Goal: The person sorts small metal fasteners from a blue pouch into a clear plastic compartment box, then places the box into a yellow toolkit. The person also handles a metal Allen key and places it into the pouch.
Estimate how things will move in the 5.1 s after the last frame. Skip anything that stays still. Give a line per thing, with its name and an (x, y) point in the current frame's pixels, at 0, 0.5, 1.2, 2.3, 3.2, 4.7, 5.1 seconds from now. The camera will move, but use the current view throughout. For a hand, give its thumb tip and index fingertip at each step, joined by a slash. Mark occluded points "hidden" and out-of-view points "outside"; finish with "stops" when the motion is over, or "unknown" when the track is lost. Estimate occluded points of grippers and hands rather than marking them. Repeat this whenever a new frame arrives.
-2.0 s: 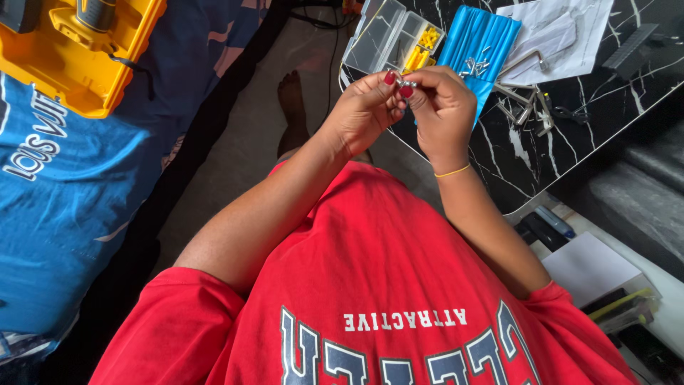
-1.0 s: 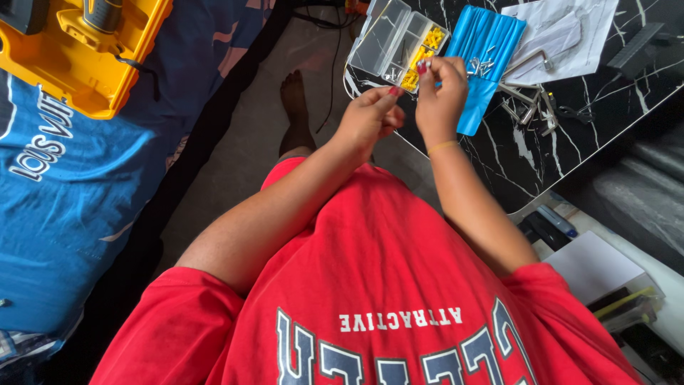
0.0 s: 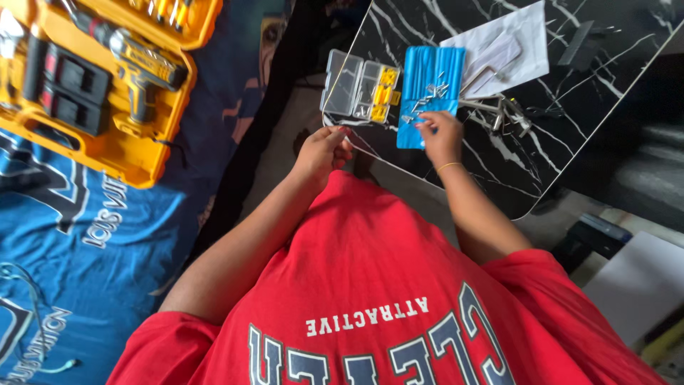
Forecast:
small silver screw: hidden hidden hidden (362, 161) (350, 168) (364, 161) (374, 157)
small silver nut: hidden hidden hidden hidden (339, 172) (354, 172) (331, 157)
left hand: (340, 132)/(346, 135) (350, 135)/(357, 140) (356, 130)/(362, 132) (351, 180)/(358, 176) (346, 179)/(352, 175) (346, 178)/(365, 159) (333, 162)/(360, 148)
right hand: (420, 126)/(422, 118) (413, 123)/(421, 121) (414, 109)/(418, 110) (367, 167)/(371, 167) (365, 171)/(358, 172) (374, 156)/(363, 150) (378, 163)/(368, 162)

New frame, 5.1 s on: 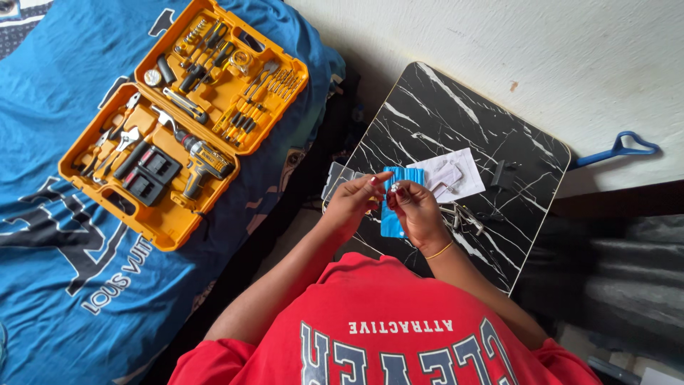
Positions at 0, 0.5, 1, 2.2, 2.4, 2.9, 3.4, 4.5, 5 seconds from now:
small silver screw: (397, 187) (388, 194) (370, 199) hidden hidden hidden hidden hidden hidden
small silver screw: hidden hidden hidden hidden hidden hidden (400, 221) (421, 199) (419, 199)
small silver nut: (373, 181) (328, 176) hidden hidden hidden hidden hidden hidden hidden
left hand: (375, 181)/(390, 177) (325, 177)/(341, 175) (318, 203)/(330, 201) (336, 205)/(346, 202) (338, 205)/(347, 203) (350, 210)/(361, 206) (390, 219)/(395, 226) (411, 206)/(411, 185) (410, 206)/(410, 176)
right hand: (399, 191)/(393, 191) (390, 197)/(387, 200) (375, 200)/(376, 200) (401, 220)/(403, 217) (401, 220)/(402, 218) (401, 221)/(404, 221) (405, 219)/(409, 218) (425, 206)/(420, 201) (422, 203)/(416, 198)

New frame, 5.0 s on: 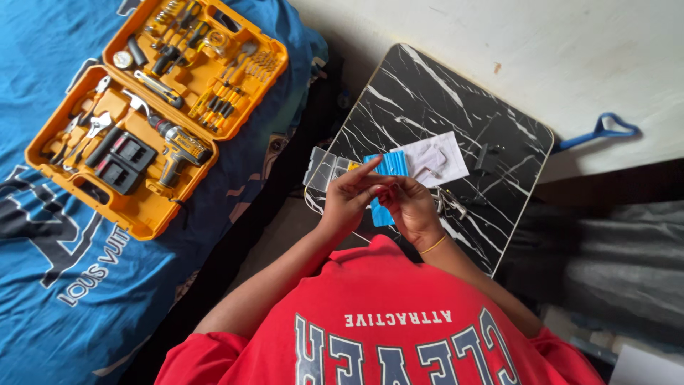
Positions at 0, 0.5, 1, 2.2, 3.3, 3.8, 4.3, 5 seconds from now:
small silver screw: (391, 182) (389, 182) (384, 182) (363, 181) hidden hidden hidden hidden
left hand: (380, 188)/(380, 157) (380, 186)/(382, 181) (381, 189)/(383, 181) (325, 183)/(328, 168) (309, 187)/(315, 181) (327, 194)/(332, 190) (330, 199)/(334, 195) (351, 210)/(356, 209)
right hand: (394, 186)/(388, 182) (394, 184)/(390, 179) (389, 185)/(396, 169) (364, 184)/(365, 183) (369, 195)/(370, 191) (392, 206)/(394, 196) (387, 200)/(389, 196) (395, 190)/(392, 191)

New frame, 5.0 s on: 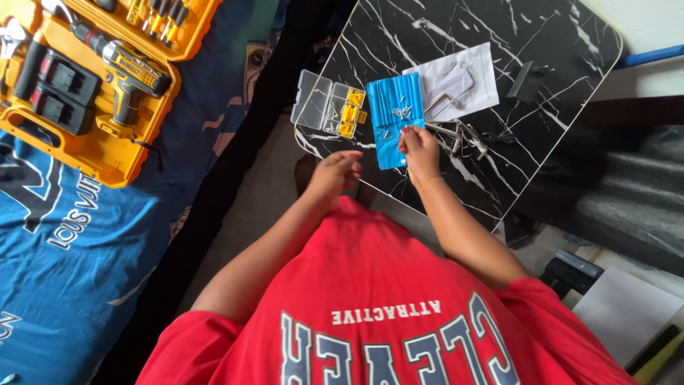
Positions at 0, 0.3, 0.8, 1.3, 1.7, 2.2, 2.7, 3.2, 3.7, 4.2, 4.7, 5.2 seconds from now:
small silver screw: (403, 132) (408, 150) (410, 152) (397, 146) (387, 144) (404, 145) (396, 137) (377, 140) (376, 143) (360, 151) (359, 129) (360, 123)
small silver nut: hidden hidden hidden (394, 145) (385, 143) (387, 145) (381, 141) (372, 139) hidden hidden hidden hidden
left hand: (353, 157)/(359, 155) (398, 149)/(407, 145) (388, 148)/(399, 150) (390, 151)/(397, 142) (384, 150)/(391, 142) (386, 152)/(387, 146) (380, 146)/(382, 141) (373, 145)/(374, 137) (369, 153)/(368, 145) (359, 179)/(360, 155) (340, 171)/(339, 161) (321, 169)/(320, 163)
right hand: (405, 131)/(402, 131) (414, 149)/(410, 148) (414, 154)/(409, 152) (397, 148)/(399, 146) (391, 152)/(393, 145) (405, 148)/(401, 138) (404, 143)/(402, 133) (385, 148)/(381, 139) (372, 151)/(374, 140) (363, 152)/(359, 151) (360, 130)/(357, 130) (362, 127)/(359, 124)

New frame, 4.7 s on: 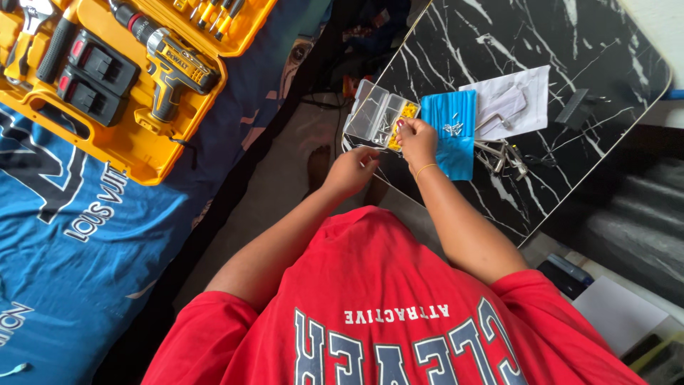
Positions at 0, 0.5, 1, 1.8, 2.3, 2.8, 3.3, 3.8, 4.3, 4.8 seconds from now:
small silver screw: hidden hidden hidden hidden hidden (455, 110) (400, 138) (385, 138) (380, 139) (378, 132)
left hand: (377, 163)/(377, 153) (358, 160)/(357, 153) (369, 159)/(369, 153) (408, 166)/(408, 161) (410, 163)/(411, 159) (407, 162)/(408, 156) (387, 152)/(392, 147) (377, 143)/(380, 139) (370, 142)/(374, 140) (372, 138)/(375, 135)
right hand: (400, 123)/(396, 123) (403, 120)/(400, 117) (442, 137)/(440, 133) (461, 132)/(462, 118) (449, 120)/(451, 113) (455, 115)/(454, 112) (406, 139)/(406, 128) (393, 138)/(392, 135) (387, 126)/(389, 129) (382, 125)/(382, 124)

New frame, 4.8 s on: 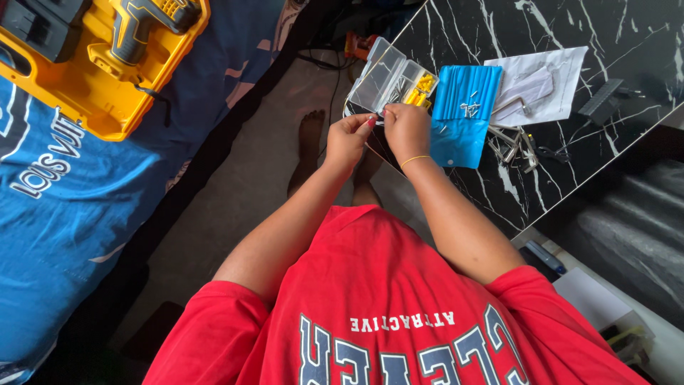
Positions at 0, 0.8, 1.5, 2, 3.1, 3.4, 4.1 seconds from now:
small silver screw: (379, 115) (384, 114) (409, 115) (428, 138) (407, 121) (410, 118) hidden
small silver nut: (375, 117) (376, 114) (405, 113) (422, 139) hidden hidden hidden
left hand: (372, 121)/(375, 118) (372, 117)/(375, 116) (400, 117)/(407, 112) (416, 141)/(429, 134) (365, 130)/(365, 132) (364, 127)/(364, 129) (382, 117)/(382, 120)
right hand: (386, 110)/(385, 109) (391, 115)/(394, 110) (414, 126)/(423, 109) (432, 145)/(450, 127) (401, 129)/(413, 118) (408, 123)/(417, 115) (411, 92)/(415, 92)

